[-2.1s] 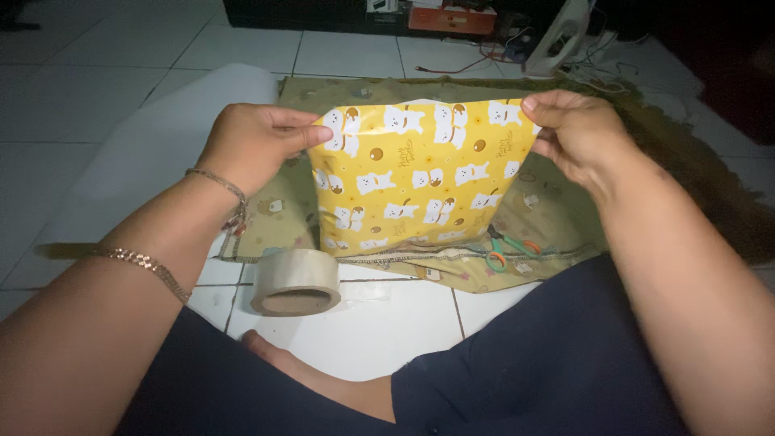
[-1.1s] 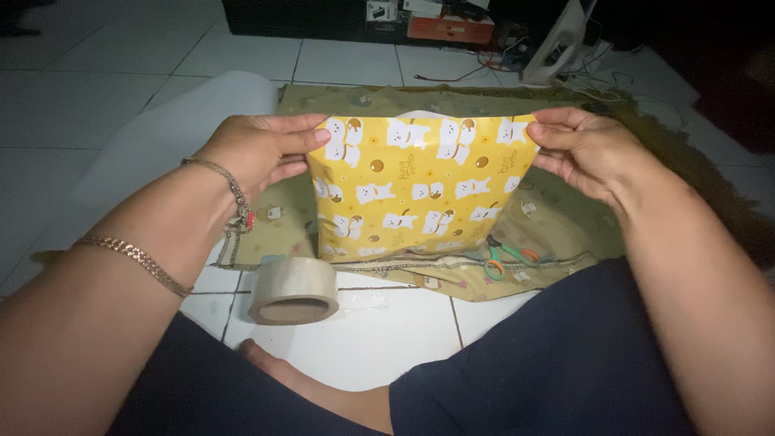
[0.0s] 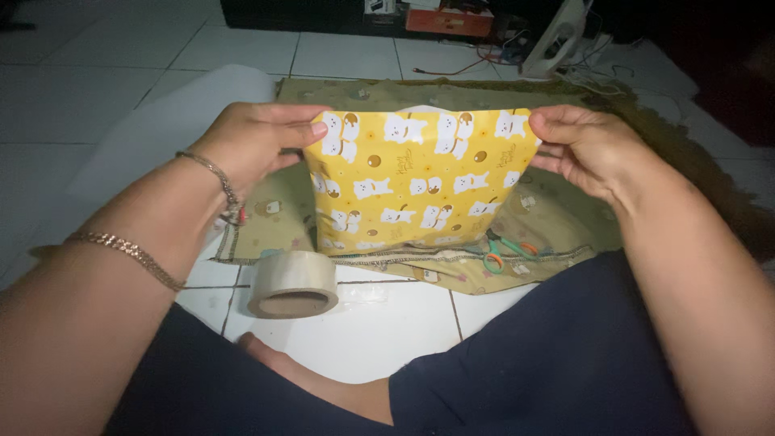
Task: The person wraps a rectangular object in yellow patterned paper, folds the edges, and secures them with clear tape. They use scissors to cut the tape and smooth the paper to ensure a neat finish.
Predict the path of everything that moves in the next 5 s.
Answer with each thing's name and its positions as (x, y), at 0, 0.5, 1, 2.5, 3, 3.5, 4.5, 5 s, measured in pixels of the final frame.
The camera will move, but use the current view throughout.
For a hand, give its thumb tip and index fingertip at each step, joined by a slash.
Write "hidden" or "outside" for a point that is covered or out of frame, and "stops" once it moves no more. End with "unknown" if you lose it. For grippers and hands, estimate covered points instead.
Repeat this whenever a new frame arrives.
yellow patterned paper package: (415, 180) (415, 199) (426, 202) (399, 127) (370, 158) (369, 186) stops
left hand: (317, 132)/(323, 120) (320, 156)/(322, 153) (358, 202)/(361, 157) (355, 77)/(343, 76) (332, 170)/(337, 171) (323, 243)/(328, 244) (327, 254)/(332, 251) (326, 254)/(357, 237)
right hand: (538, 117)/(526, 118) (532, 159)/(523, 156) (540, 157)/(532, 168) (439, 69)/(449, 66) (408, 176)/(407, 173) (405, 235)/(403, 233) (408, 251)/(395, 246) (406, 256)/(385, 242)

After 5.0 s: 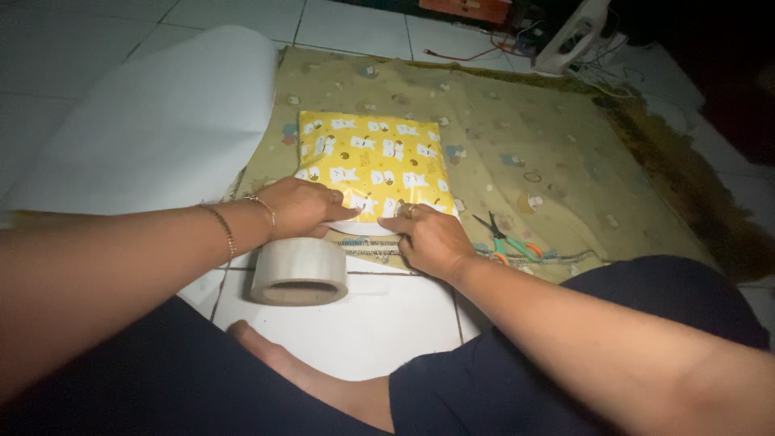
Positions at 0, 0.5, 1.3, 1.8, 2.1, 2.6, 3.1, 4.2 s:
left hand: (322, 231)/(355, 215) (314, 228)/(350, 222) (317, 231)/(336, 217) (265, 210)/(266, 178) (312, 225)/(309, 202) (338, 270)/(329, 240) (324, 273)/(314, 241) (327, 274)/(313, 243)
right hand: (404, 239)/(384, 223) (406, 240)/(388, 224) (409, 229)/(395, 215) (397, 240)/(398, 240) (385, 269)/(397, 292) (373, 273)/(391, 286) (381, 279)/(390, 286) (384, 282)/(394, 284)

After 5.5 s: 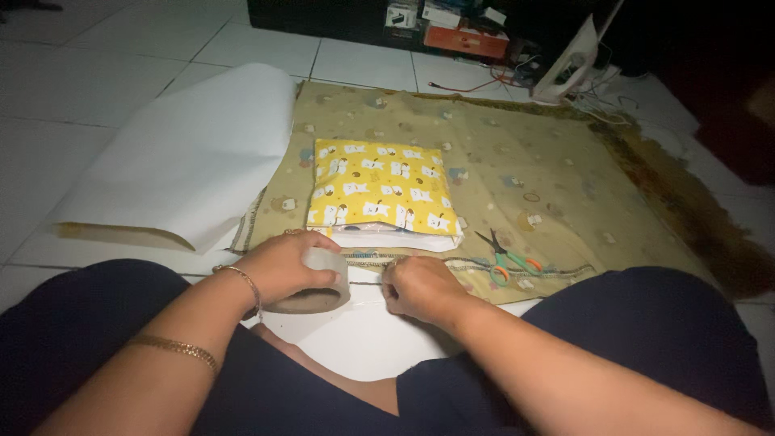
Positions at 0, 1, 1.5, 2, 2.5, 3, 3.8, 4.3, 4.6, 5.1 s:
left hand: (333, 283)/(333, 254) (346, 277)/(350, 246) (369, 294)/(369, 285) (370, 284)/(372, 283) (368, 280)/(374, 279) (371, 281)/(369, 281) (361, 278)/(357, 278) (365, 276)/(359, 279) (364, 277)/(361, 279) (356, 282)/(355, 282)
right hand: (396, 303)/(395, 299) (396, 305)/(399, 298) (390, 298)/(392, 291) (403, 282)/(401, 272) (371, 300)/(369, 300) (366, 300)/(371, 303) (367, 298)/(375, 310) (379, 279)/(381, 289) (377, 286)/(380, 291) (385, 289)/(387, 292)

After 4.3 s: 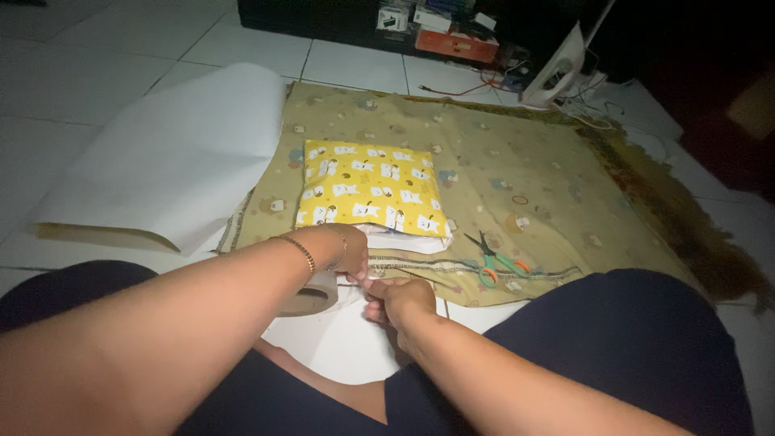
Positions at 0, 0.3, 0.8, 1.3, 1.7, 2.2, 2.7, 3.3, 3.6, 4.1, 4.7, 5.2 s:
roll of clear tape: (309, 294) (309, 294) (309, 294) (309, 294) (309, 294) (292, 295) (279, 302) (316, 317) (297, 305) (245, 295) (271, 306) (268, 313)
left hand: (355, 279)/(350, 282) (354, 280)/(352, 283) (347, 285)/(346, 285) (359, 282)/(354, 282) (359, 287)/(365, 282) (339, 283)/(329, 275) (320, 277)/(304, 272) (353, 281)/(359, 272) (338, 296)/(345, 273) (307, 294)/(280, 272) (341, 305)/(312, 300) (348, 304)/(311, 296)
right hand: (369, 282)/(371, 292) (368, 289)/(370, 294) (375, 292)/(377, 295) (378, 283)/(391, 293) (372, 283)/(377, 293) (377, 287)/(380, 295) (373, 274)/(374, 279) (422, 253)/(422, 260) (412, 258)/(415, 262) (421, 249)/(423, 255) (426, 248)/(428, 255) (432, 256)/(433, 258)

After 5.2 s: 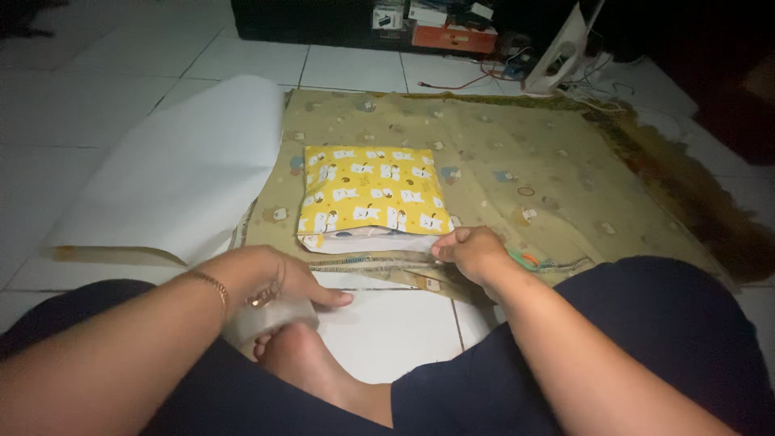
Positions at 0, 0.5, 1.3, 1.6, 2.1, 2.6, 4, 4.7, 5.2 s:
roll of clear tape: (271, 322) (285, 332) (300, 336) (289, 341) stops
green and orange scissors: (522, 259) (522, 259) (522, 259) (522, 259) (522, 259) (522, 259) (445, 248) (441, 247) (432, 254)
left hand: (353, 306)/(318, 300) (342, 287)/(333, 303) (306, 276)/(282, 292) (388, 214)/(383, 220) (417, 222)/(415, 215) (402, 198)/(404, 200) stops
right hand: (436, 252)/(437, 254) (440, 245)/(441, 246) (434, 233)/(434, 233) (430, 225)/(427, 227) (435, 211)/(422, 213) (503, 216)/(525, 215) (455, 242)/(462, 257) (452, 247)/(458, 254) (441, 256)/(452, 263)

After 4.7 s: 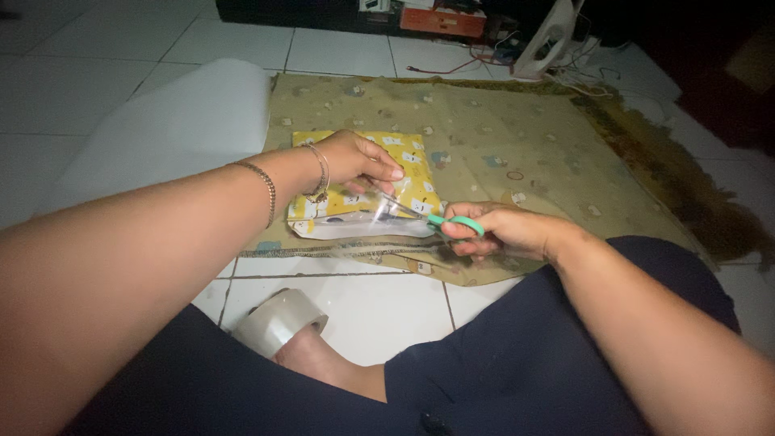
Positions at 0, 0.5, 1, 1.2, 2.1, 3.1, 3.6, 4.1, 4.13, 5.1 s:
green and orange scissors: (438, 220) (429, 227) (428, 227) (426, 229) (414, 218) (508, 226) (508, 213) stops
piece of clear tape: hidden hidden hidden hidden (385, 192) (394, 201) (405, 212) (439, 194) (446, 182) (385, 211)
left hand: (398, 175)/(399, 176) (400, 175)/(400, 178) (398, 175)/(399, 177) (397, 175)/(397, 177) (399, 174)/(399, 177) (375, 192)/(387, 191) (386, 220)/(387, 206) (365, 223)/(336, 197) (351, 218)/(328, 189) (354, 232)/(374, 205)
right hand: (447, 226)/(453, 234) (435, 236)/(446, 243) (434, 233)/(446, 242) (434, 240)/(444, 246) (418, 226)/(429, 234) (507, 221)/(522, 212) (421, 212)/(421, 217) (458, 193)/(448, 197) (464, 186)/(455, 190) (406, 199)/(400, 205)

